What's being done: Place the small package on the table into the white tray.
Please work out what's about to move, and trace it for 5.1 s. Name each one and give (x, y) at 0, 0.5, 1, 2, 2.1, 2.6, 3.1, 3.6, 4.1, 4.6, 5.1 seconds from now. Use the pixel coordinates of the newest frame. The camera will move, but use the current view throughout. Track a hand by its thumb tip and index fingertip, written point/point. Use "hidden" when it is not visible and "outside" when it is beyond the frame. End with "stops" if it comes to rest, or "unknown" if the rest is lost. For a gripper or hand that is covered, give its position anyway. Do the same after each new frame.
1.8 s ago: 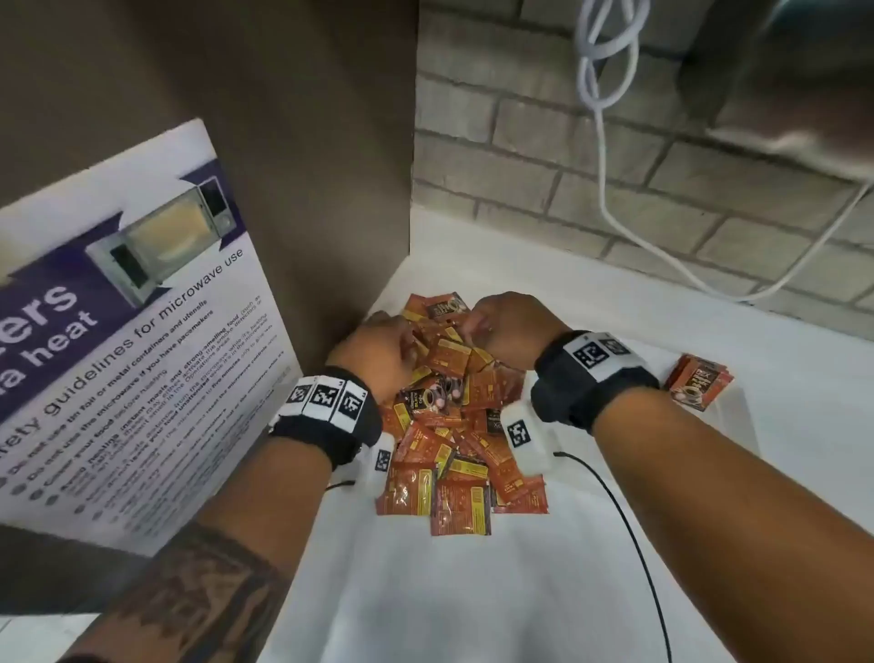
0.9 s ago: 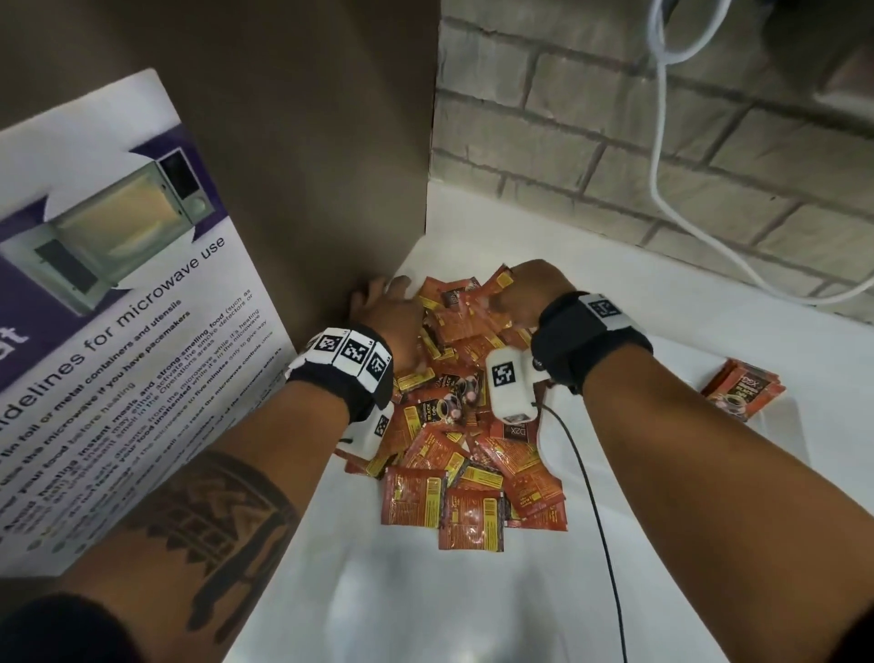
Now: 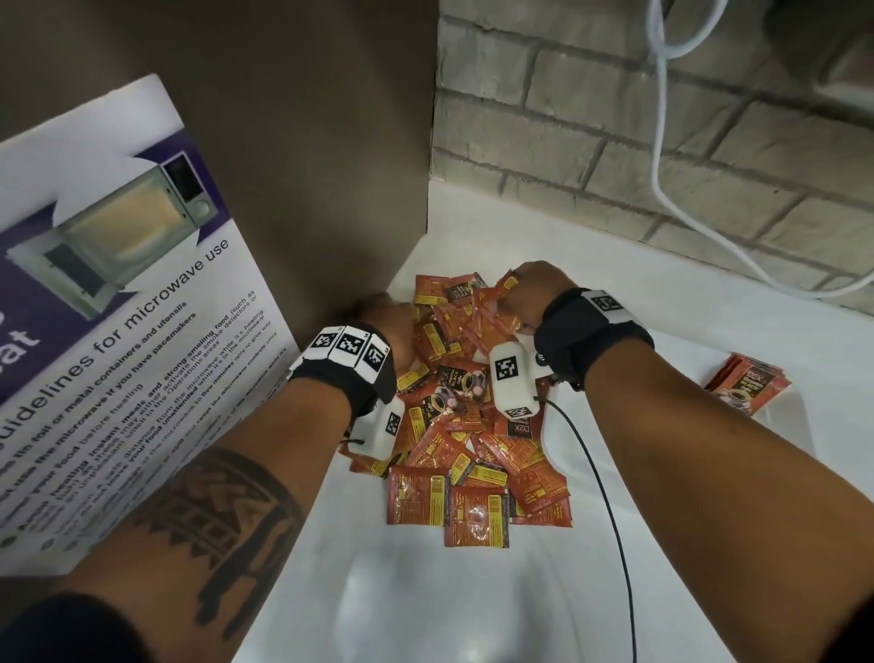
bunch of orange coffee sachets: (488, 316) (469, 361) (470, 337) (602, 440) (599, 442) (577, 433) stops
bunch of orange coffee sachets: hidden hidden hidden hidden hidden hidden hidden hidden (481, 301) (493, 293) (633, 327)
bunch of orange coffee sachets: hidden hidden hidden hidden hidden hidden (472, 288) (471, 287) (468, 259) (446, 323) (446, 319)
left hand: (418, 361)/(404, 321) (405, 355)/(406, 315) (382, 331)/(409, 317) (605, 403)/(630, 407) (616, 415)/(626, 408) (504, 338)/(516, 332) (459, 295)/(455, 255) (462, 304)/(444, 280) (439, 273)/(431, 266) (432, 333)/(419, 326) (413, 323)/(413, 317)
right hand: (491, 306)/(504, 304) (455, 364)/(488, 366) (480, 329)/(492, 328) (654, 423)/(631, 416) (646, 432)/(626, 421) (635, 399)/(629, 403) (489, 315)/(499, 326) (454, 320)/(497, 299) (480, 330)/(495, 320) (502, 316)/(508, 318) (610, 326)/(618, 333)

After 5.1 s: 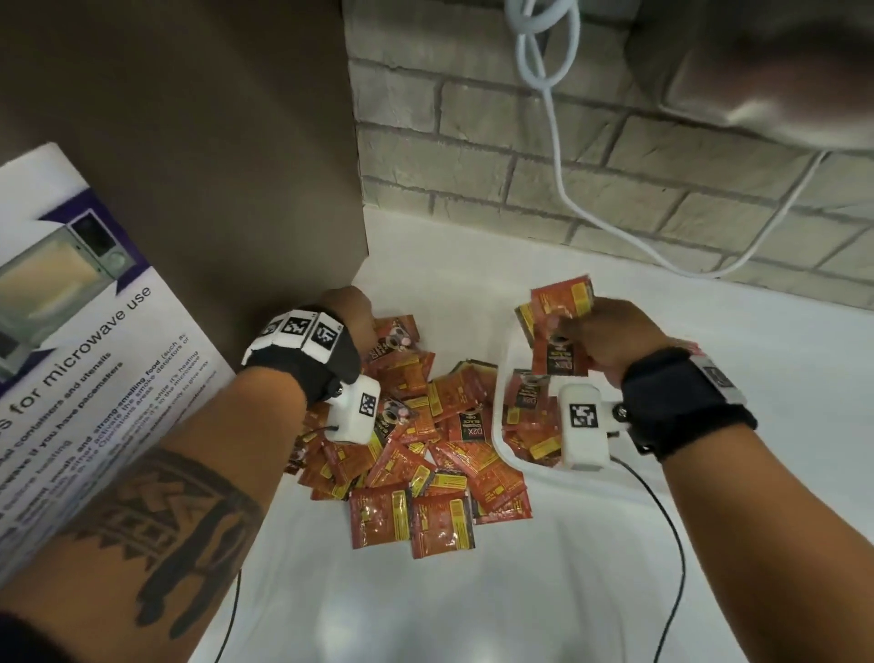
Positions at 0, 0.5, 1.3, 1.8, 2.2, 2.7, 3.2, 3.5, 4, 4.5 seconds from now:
bunch of orange coffee sachets: (557, 323) (534, 411) (529, 422) (529, 422) (529, 422) (529, 422) (529, 422) (529, 422) (529, 422) hidden
bunch of orange coffee sachets: (393, 336) (486, 320) (532, 363) stops
bunch of orange coffee sachets: hidden hidden hidden (401, 339) (382, 317) (288, 407) (280, 412) (287, 416) (322, 437) (618, 426)
left hand: (361, 344)/(361, 339) (467, 336)/(465, 319) (418, 332)/(404, 292) (395, 360)/(383, 338) (391, 330)/(379, 315) (321, 416)/(304, 407) (321, 426)/(297, 395) (319, 415)/(306, 404) (306, 413)/(309, 426) (521, 379)/(508, 378)
right hand: (540, 324)/(549, 330) (548, 391)/(551, 394) (564, 378)/(568, 377) (431, 376)/(440, 374) (408, 371)/(427, 352) (337, 371)/(367, 334) (338, 377)/(345, 349) (360, 358)/(354, 343) (541, 358)/(530, 337) (558, 397)/(565, 379)

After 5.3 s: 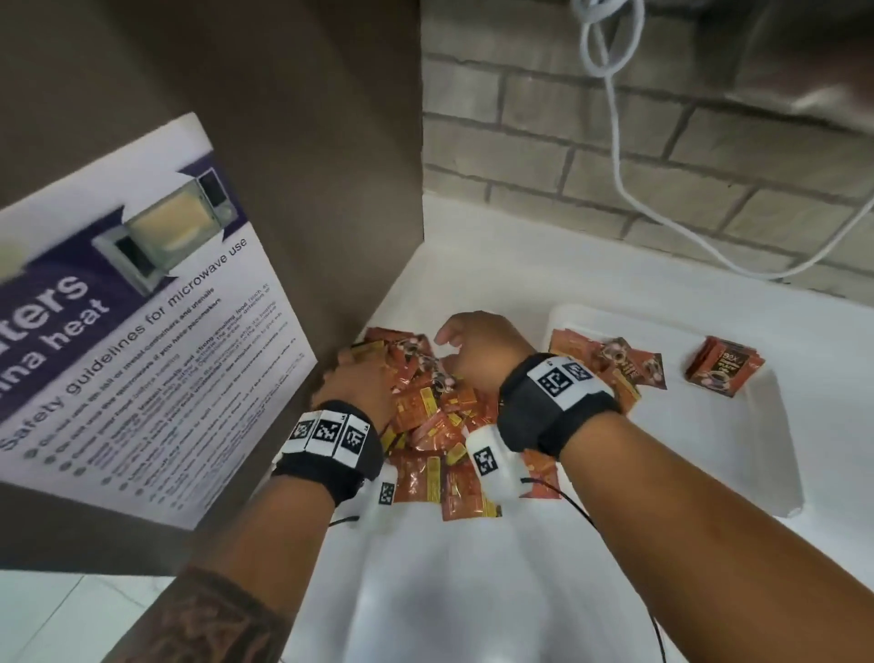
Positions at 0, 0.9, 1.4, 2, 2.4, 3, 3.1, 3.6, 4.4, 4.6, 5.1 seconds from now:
bunch of orange coffee sachets: (371, 353) (381, 354) (391, 337) (415, 333) (415, 306) (408, 291) (412, 278) (527, 288) (597, 381) (576, 384) (576, 384)
bunch of orange coffee sachets: hidden (415, 367) (450, 364) (493, 350) (493, 350) hidden hidden hidden hidden hidden hidden
bunch of orange coffee sachets: hidden hidden hidden hidden hidden (418, 367) (424, 354) (585, 359) (624, 359) (606, 358) hidden
left hand: (380, 387)/(371, 362) (389, 377)/(361, 343) (382, 358)/(372, 350) (410, 356)/(386, 321) (401, 318)/(387, 292) (395, 300)/(382, 277) (400, 290)/(386, 265) (523, 301)/(510, 301) (590, 396)/(576, 362) (565, 335)/(551, 323) (519, 388)/(505, 329)
right hand: (444, 358)/(438, 341) (416, 378)/(420, 351) (442, 359)/(441, 345) (423, 402)/(424, 384) (417, 405)/(415, 379) (416, 376)/(430, 360) (417, 370)/(437, 361) (594, 340)/(597, 344) (613, 375)/(608, 379) (615, 375)/(610, 371) (603, 365)/(599, 365)

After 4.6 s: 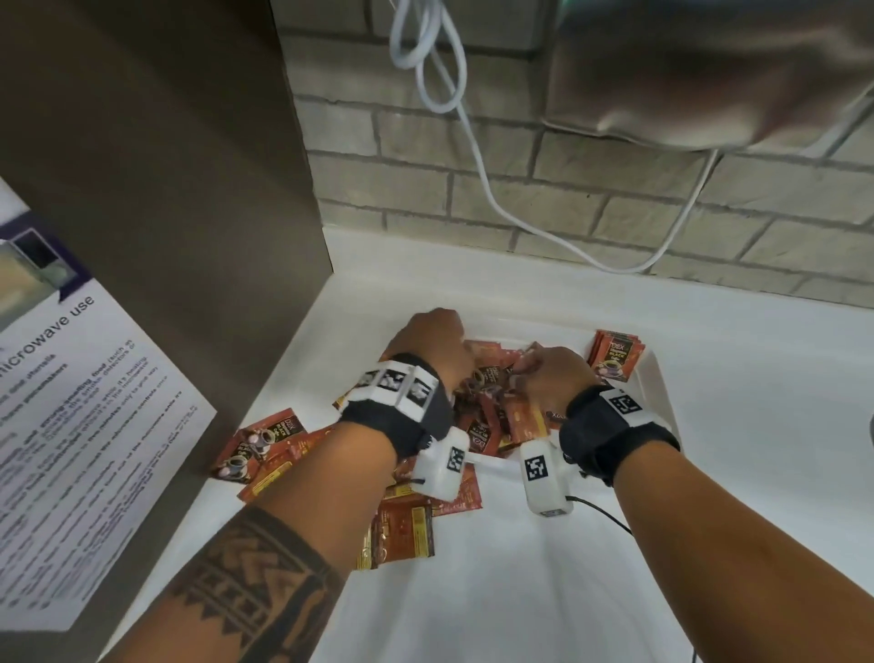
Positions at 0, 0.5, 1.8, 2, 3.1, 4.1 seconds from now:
bunch of orange coffee sachets: hidden hidden (351, 347) (343, 394) (357, 416) (467, 352)
bunch of orange coffee sachets: hidden hidden hidden hidden (366, 388) (513, 389)
left hand: (464, 347)/(453, 338) (434, 405)/(417, 349) (348, 368)/(336, 347) (330, 413)/(322, 378) (343, 428)/(342, 399) (473, 362)/(459, 358)
right hand: (517, 379)/(515, 375) (502, 371)/(498, 371) (410, 421)/(393, 380) (400, 423)/(386, 379) (380, 396)/(387, 380) (512, 379)/(507, 381)

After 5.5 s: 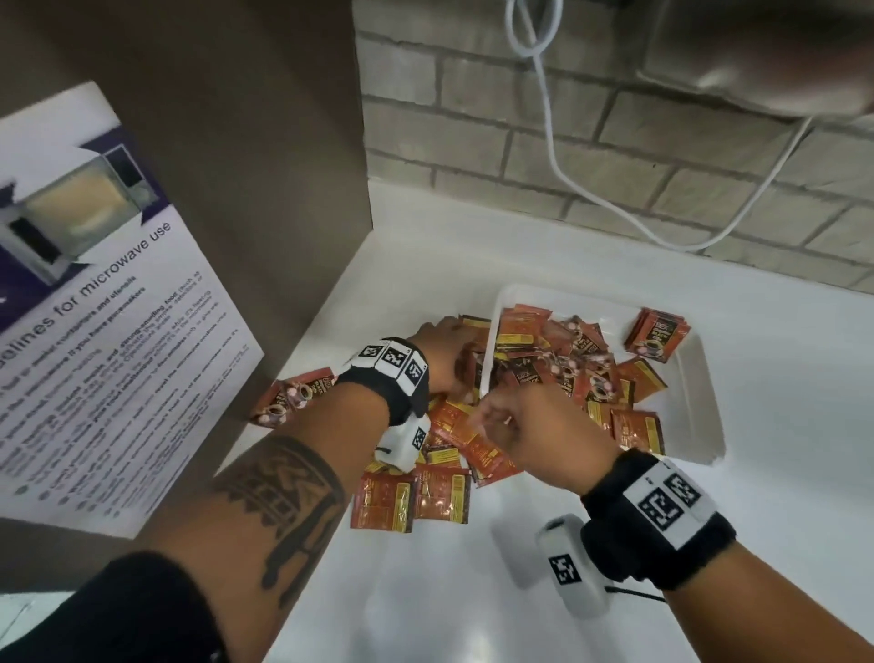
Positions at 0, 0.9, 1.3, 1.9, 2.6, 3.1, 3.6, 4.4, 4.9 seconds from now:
bunch of orange coffee sachets: hidden (452, 360) (415, 355) (415, 342) (361, 370) (327, 400) (335, 394) (398, 327) (529, 337)
bunch of orange coffee sachets: hidden hidden hidden hidden (390, 325) (396, 330) (386, 384) (519, 342) (547, 394)
left hand: (468, 405)/(479, 335) (431, 357)/(454, 334) (396, 364)/(418, 323) (404, 362)/(409, 338) (345, 373)/(342, 365) (305, 411)/(301, 411) (321, 404)/(324, 414) (394, 333)/(384, 321) (522, 337)/(517, 323)
right hand: (488, 421)/(473, 432) (465, 469)/(467, 431) (450, 470)/(450, 438) (429, 459)/(428, 411) (401, 335)/(405, 325) (396, 359)/(407, 320) (393, 442)/(399, 400) (512, 361)/(522, 336) (542, 401)/(548, 366)

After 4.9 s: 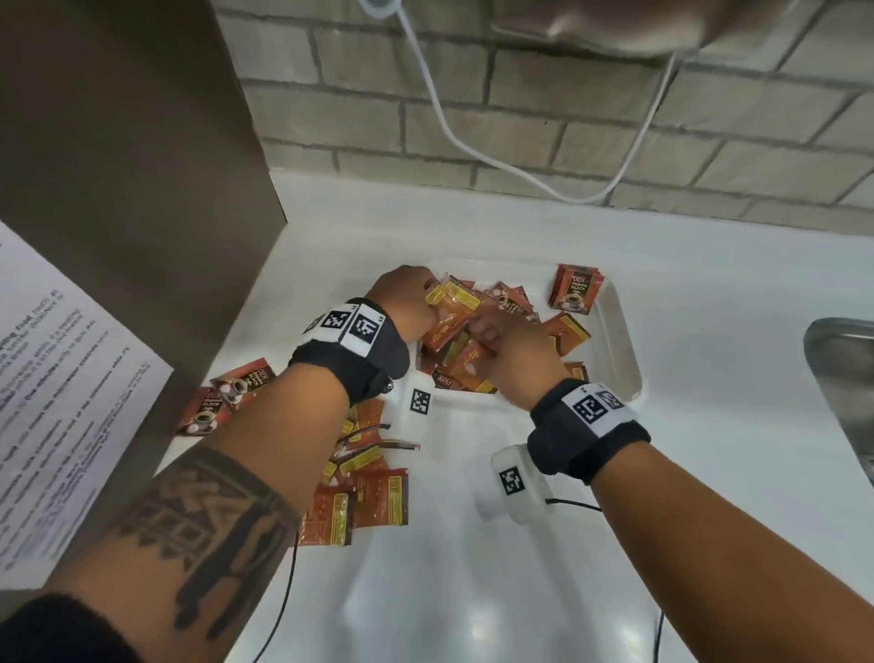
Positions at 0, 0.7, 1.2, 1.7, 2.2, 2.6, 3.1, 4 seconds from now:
bunch of orange coffee sachets: (467, 361) (449, 369) stops
bunch of orange coffee sachets: hidden hidden (401, 419) (360, 365) (341, 375) (334, 366) (299, 311) (365, 261)
bunch of orange coffee sachets: (381, 498) (381, 498) (381, 498) (373, 493) (370, 464) (343, 442) (309, 446) (449, 304)
left hand: (441, 309)/(436, 297) (430, 325)/(407, 305) (389, 450)/(398, 391) (362, 384)/(350, 348) (343, 396)/(334, 335) (331, 372)/(319, 342) (302, 313)/(282, 281) (363, 248)/(349, 244)
right hand: (469, 368)/(471, 333) (471, 358)/(483, 330) (453, 355)/(449, 338) (366, 521)/(354, 437) (365, 474)/(374, 450) (333, 459)/(349, 436) (298, 465)/(306, 417) (446, 325)/(453, 314)

